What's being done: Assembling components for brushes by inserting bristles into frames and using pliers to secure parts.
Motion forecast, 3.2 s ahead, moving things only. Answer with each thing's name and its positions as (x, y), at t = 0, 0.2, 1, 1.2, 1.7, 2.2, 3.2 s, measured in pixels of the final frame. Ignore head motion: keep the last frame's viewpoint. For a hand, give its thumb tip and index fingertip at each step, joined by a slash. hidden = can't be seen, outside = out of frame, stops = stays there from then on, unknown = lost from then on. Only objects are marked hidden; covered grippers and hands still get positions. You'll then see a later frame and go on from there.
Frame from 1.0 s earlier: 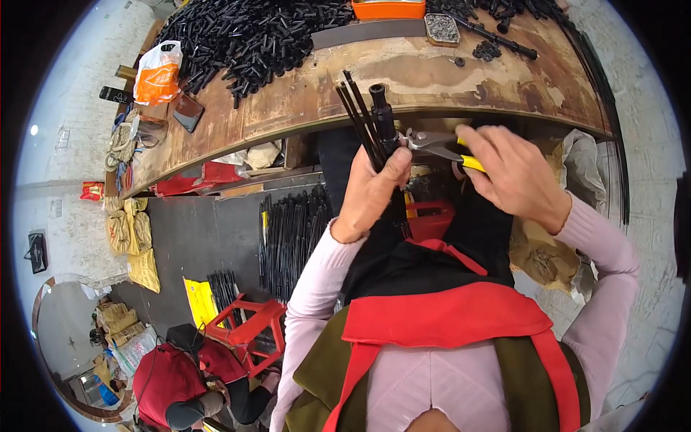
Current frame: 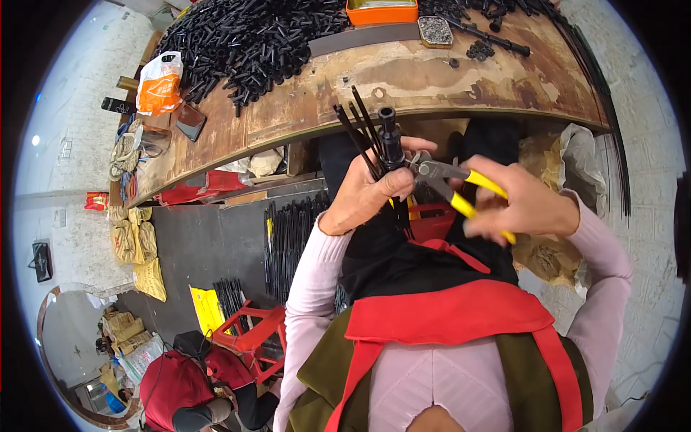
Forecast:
bundle of black rods with plastic hub: (387, 160) (383, 164) (390, 189) (378, 188) (407, 159) (394, 154) (380, 163)
yellow-handled pliers: (453, 186) (448, 185) (456, 213) (450, 215) (434, 33) (451, 12) (438, 134)
left hand: (417, 173)/(429, 150) (411, 180)/(424, 160) (415, 206)/(415, 190) (405, 192)/(405, 172) (435, 169)/(432, 159) (421, 161)/(421, 156) (369, 161)/(409, 135)
right hand: (479, 220)/(461, 191) (470, 216)/(459, 179) (458, 228)/(476, 249) (454, 228)/(462, 223) (453, 37)/(447, 33) (437, 21)/(444, 25) (411, 164)/(414, 162)

